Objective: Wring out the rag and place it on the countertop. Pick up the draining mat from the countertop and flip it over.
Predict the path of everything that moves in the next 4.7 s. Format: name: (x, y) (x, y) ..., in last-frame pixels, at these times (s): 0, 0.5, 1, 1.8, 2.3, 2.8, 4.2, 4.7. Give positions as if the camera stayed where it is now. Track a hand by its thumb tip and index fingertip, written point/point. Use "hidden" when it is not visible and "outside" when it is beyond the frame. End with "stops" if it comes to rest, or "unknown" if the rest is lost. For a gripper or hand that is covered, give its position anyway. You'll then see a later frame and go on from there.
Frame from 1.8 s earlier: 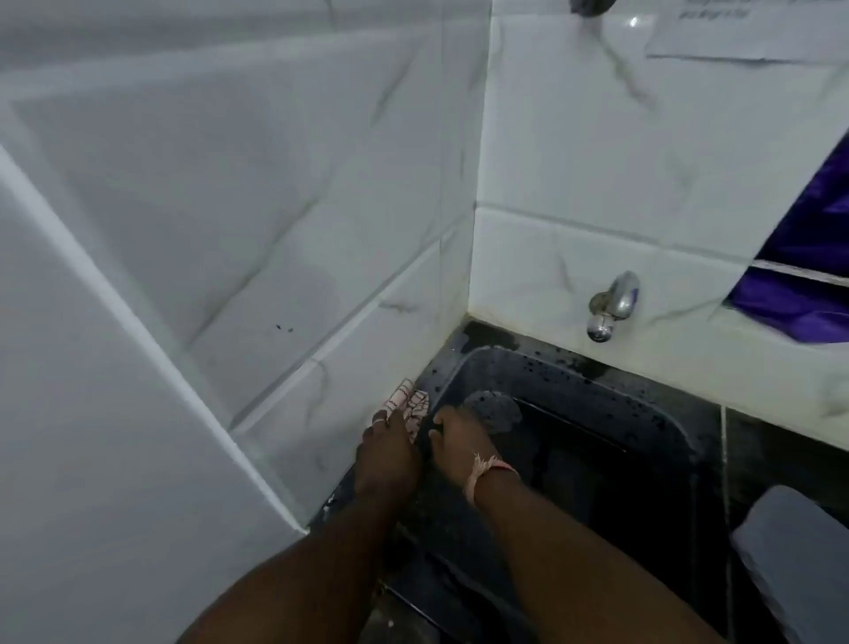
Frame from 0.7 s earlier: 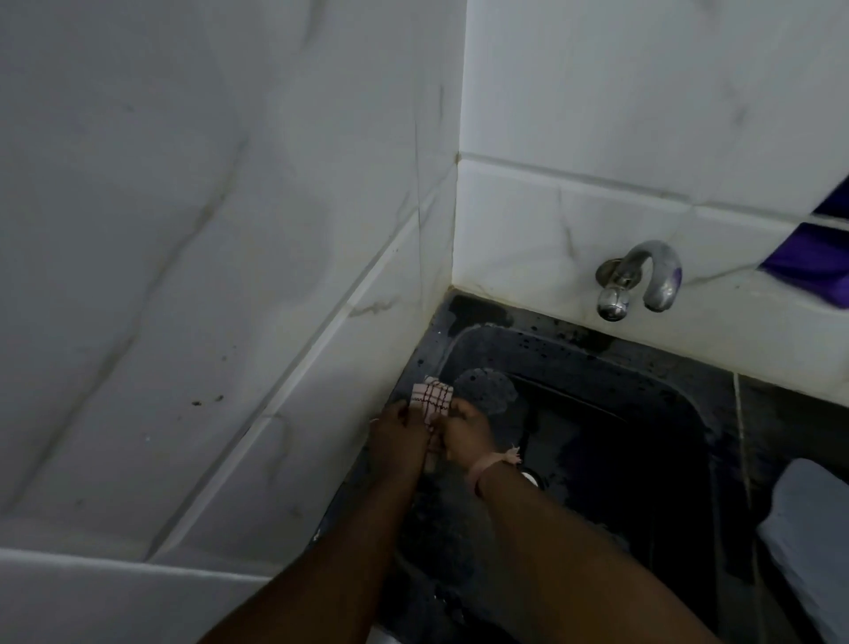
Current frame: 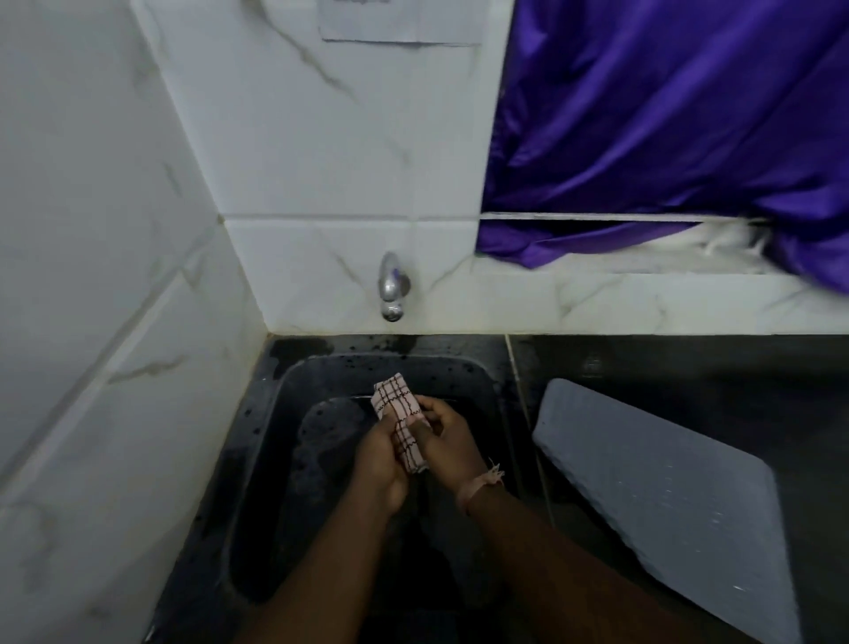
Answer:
checkered rag: (399, 418) (596, 486) (718, 516) outside stops
gray draining mat: (683, 502) (683, 502) (683, 502) (683, 502) (679, 495) (681, 501) (647, 482) (652, 485)
left hand: (392, 414)/(417, 415) (576, 460)/(594, 467) (703, 504)/(720, 507) (842, 526)/(847, 518) (714, 455)/(695, 454) (619, 479)/(612, 489) (536, 485)/(512, 483) (583, 542)/(548, 542)
right hand: (413, 419)/(409, 401) (611, 477)/(615, 460) (716, 516)/(706, 498) outside (766, 472)/(761, 461) (744, 476)/(754, 481) (713, 417)/(709, 419) (695, 412)/(689, 408)

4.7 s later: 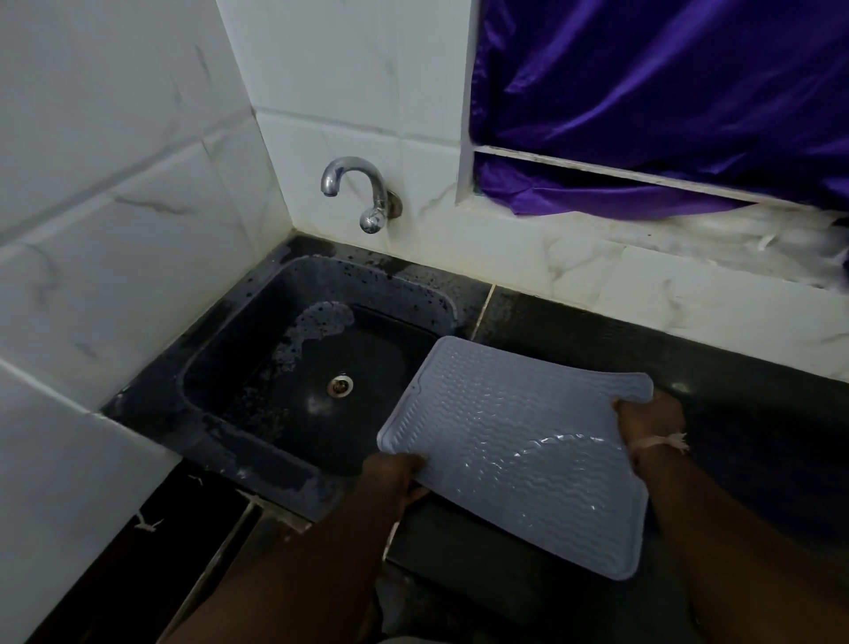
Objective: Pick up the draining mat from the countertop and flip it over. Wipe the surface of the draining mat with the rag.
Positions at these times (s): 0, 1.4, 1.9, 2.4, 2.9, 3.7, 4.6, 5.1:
checkered rag: (779, 596) (779, 596) (774, 617) (741, 580) (573, 559) (602, 542) (439, 484) (580, 527)
gray draining mat: (524, 445) (526, 461) (520, 463) (513, 460) (522, 476) (518, 463) (499, 454) (501, 459)
left hand: (431, 462)/(412, 456) (390, 471)/(385, 471) (400, 485)/(397, 461) (412, 494)/(415, 474) (584, 504)/(606, 552) (395, 487)/(412, 462) (384, 477)/(409, 460) (383, 481)/(408, 459)
right hand: (620, 402)/(620, 399) (642, 491)/(643, 481) (670, 550)/(681, 540) (752, 610)/(751, 580) (550, 557)/(559, 550) (563, 550)/(584, 537) (416, 494)/(414, 491) (548, 543)/(548, 541)

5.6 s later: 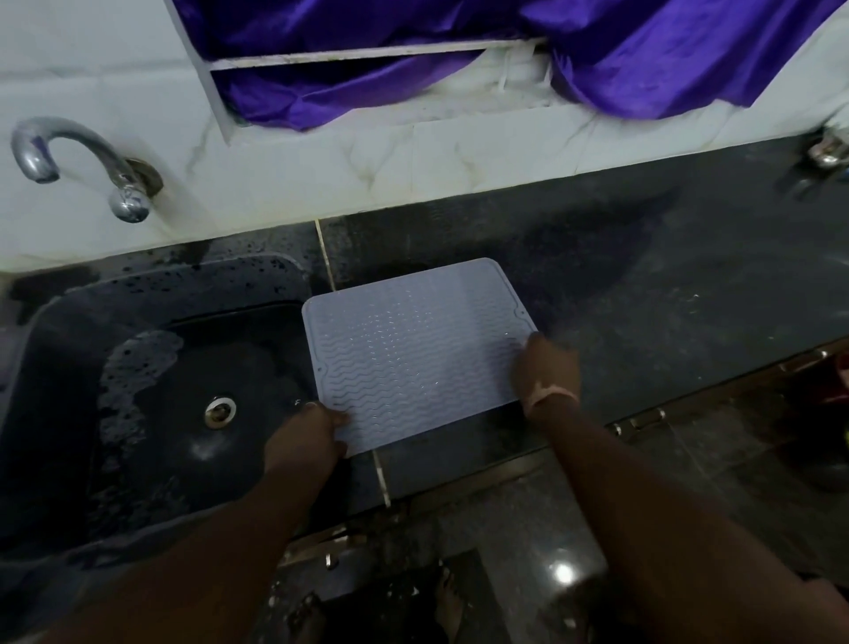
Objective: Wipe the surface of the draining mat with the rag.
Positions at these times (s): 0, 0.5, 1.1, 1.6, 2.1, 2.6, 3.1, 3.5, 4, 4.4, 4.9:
checkered rag: (439, 389) (356, 424) (361, 408) (509, 360) (487, 338) (522, 356) (425, 376) (462, 376) (528, 320) (367, 379) (515, 320)
left hand: (343, 445)/(349, 411) (344, 431)/(353, 418) (322, 435)/(325, 406) (342, 445)/(340, 402) (335, 435)/(340, 406) (335, 435)/(344, 404) (336, 437)/(347, 410) (341, 439)/(344, 405) (333, 429)/(333, 371) (334, 408)/(336, 370) (334, 406)/(336, 365)
right hand: (529, 354)/(527, 356) (363, 431)/(364, 434) (342, 434)/(345, 433) (486, 377)/(488, 382) (482, 350)/(485, 345) (498, 381)/(519, 349) (430, 390)/(425, 383) (448, 402)/(451, 399) (519, 331)/(522, 321) (343, 410)/(353, 389) (501, 330)/(508, 321)

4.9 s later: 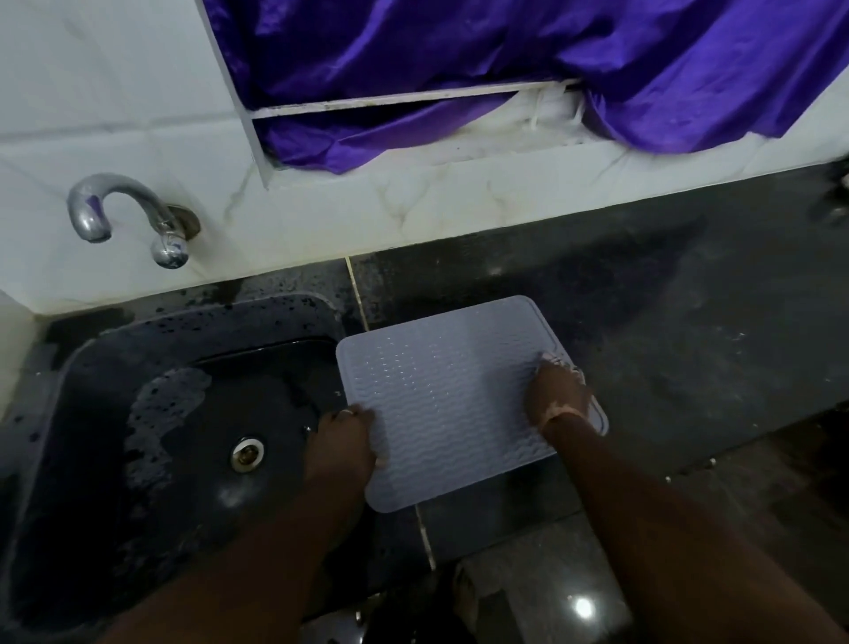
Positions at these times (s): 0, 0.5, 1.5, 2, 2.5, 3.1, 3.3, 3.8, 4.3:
checkered rag: (558, 364) (444, 367) (547, 320) (370, 384) (529, 322) (468, 315) (507, 296) (351, 344) (439, 327)
left hand: (374, 457)/(373, 411) (379, 451)/(366, 403) (368, 430)/(353, 376) (356, 415)/(347, 388) (375, 416)/(363, 366) (374, 407)/(350, 359) (358, 397)/(346, 365) (349, 383)/(345, 384) (345, 381)/(351, 362)
right hand: (545, 374)/(551, 364) (446, 357)/(444, 372) (520, 328)/(520, 316) (350, 402)/(356, 400) (500, 332)/(512, 330) (460, 279)/(461, 313) (511, 300)/(513, 292) (341, 323)/(349, 340) (401, 332)/(400, 338)

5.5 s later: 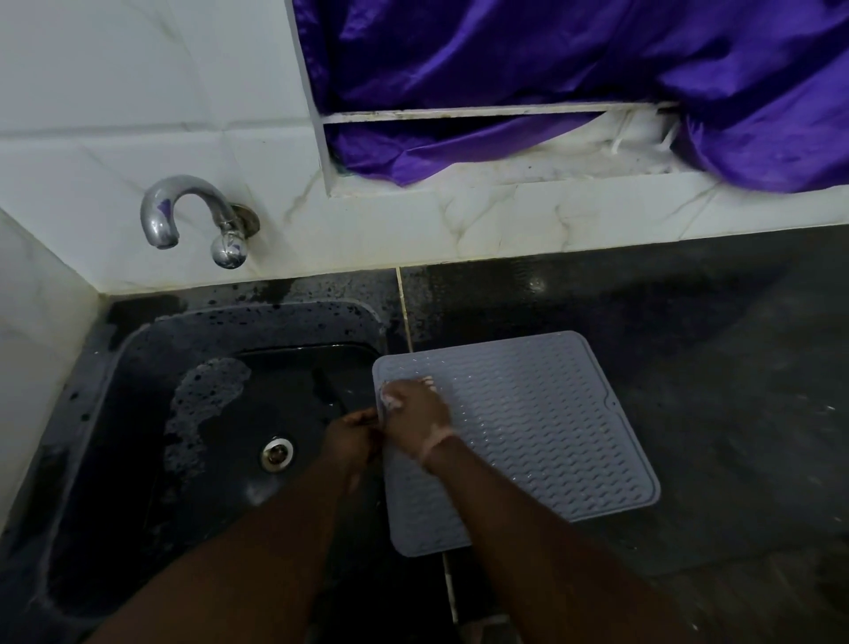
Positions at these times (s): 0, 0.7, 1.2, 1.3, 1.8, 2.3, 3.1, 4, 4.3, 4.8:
checkered rag: (409, 392) (498, 422) (526, 357) (581, 350) (433, 429) (585, 363) (513, 352) (473, 336) (574, 351) (415, 364)
left hand: (381, 432)/(389, 418) (385, 448)/(394, 426) (381, 444)/(391, 430) (381, 439)/(385, 418) (385, 448)/(374, 416) (426, 431)/(413, 383) (435, 437)/(420, 373) (399, 406)/(400, 382) (377, 399)/(375, 385) (370, 391)/(382, 379)
right hand: (386, 402)/(381, 412) (451, 424)/(455, 410) (537, 336)/(534, 357) (583, 360)/(577, 366) (387, 446)/(387, 454) (597, 344)/(596, 356) (523, 332)/(521, 342) (466, 334)/(469, 349) (531, 339)/(537, 330) (373, 381)/(370, 382)

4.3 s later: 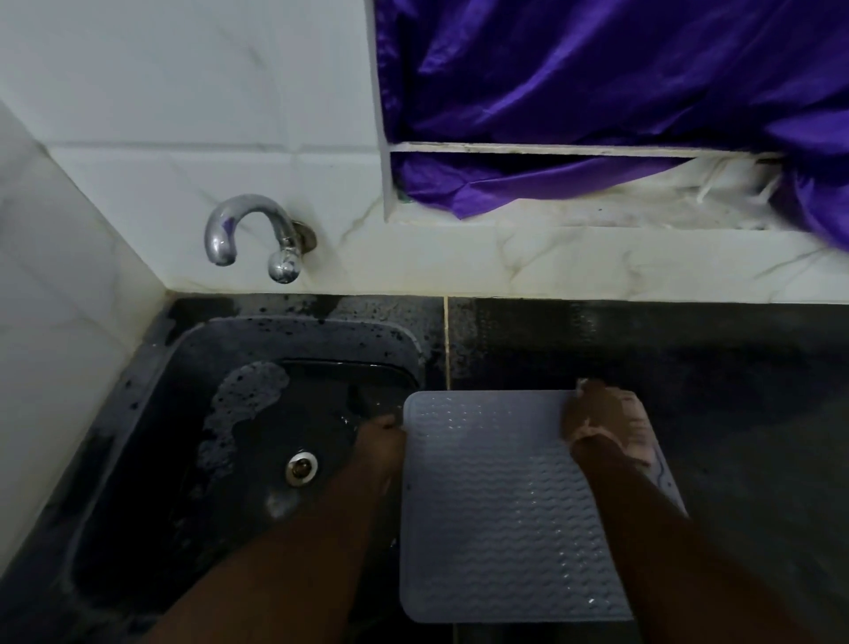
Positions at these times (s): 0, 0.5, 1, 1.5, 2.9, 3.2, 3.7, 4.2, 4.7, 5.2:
checkered rag: (630, 418) (450, 406) (519, 416) (470, 406) (518, 477) (468, 466) (550, 519) (573, 492) (517, 532) (506, 507)
left hand: (406, 435)/(406, 420) (400, 425)/(414, 415) (406, 420)/(422, 409) (409, 420)/(421, 411) (412, 493)/(419, 483) (413, 502)/(423, 492) (416, 519)/(424, 507) (418, 529)/(425, 515) (414, 517)/(423, 508) (413, 523)/(422, 515)
right hand: (581, 396)/(589, 387) (405, 417)/(402, 417) (474, 410)/(480, 384) (492, 381)/(483, 381) (464, 483)/(462, 464) (470, 455)/(466, 454) (489, 521)/(491, 499) (588, 473)/(586, 461) (457, 532)/(451, 512) (530, 471)/(518, 468)

